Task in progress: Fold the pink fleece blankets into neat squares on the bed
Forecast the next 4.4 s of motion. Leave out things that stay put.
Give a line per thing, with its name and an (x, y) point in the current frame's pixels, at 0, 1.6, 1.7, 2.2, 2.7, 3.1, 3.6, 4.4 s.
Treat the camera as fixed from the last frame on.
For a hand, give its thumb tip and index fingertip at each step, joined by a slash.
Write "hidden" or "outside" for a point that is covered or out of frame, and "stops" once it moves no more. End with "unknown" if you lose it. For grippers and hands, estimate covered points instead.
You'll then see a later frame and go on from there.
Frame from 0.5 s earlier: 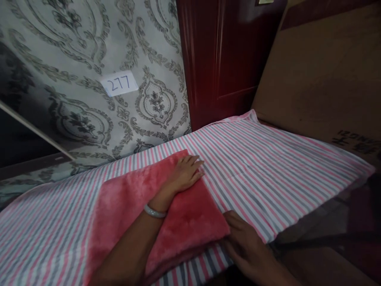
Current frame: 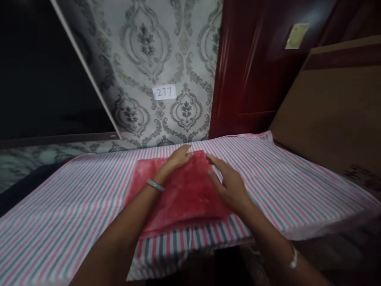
left hand: (192, 153)/(191, 146) (160, 217)/(159, 196) (159, 215)/(159, 196) (96, 221)/(82, 212) unknown
right hand: (208, 169)/(202, 153) (193, 214)/(189, 196) (195, 215)/(190, 196) (250, 203)/(251, 188) (254, 205)/(255, 192) (219, 229)/(212, 207) (219, 213)/(205, 197) (202, 208)/(191, 209)

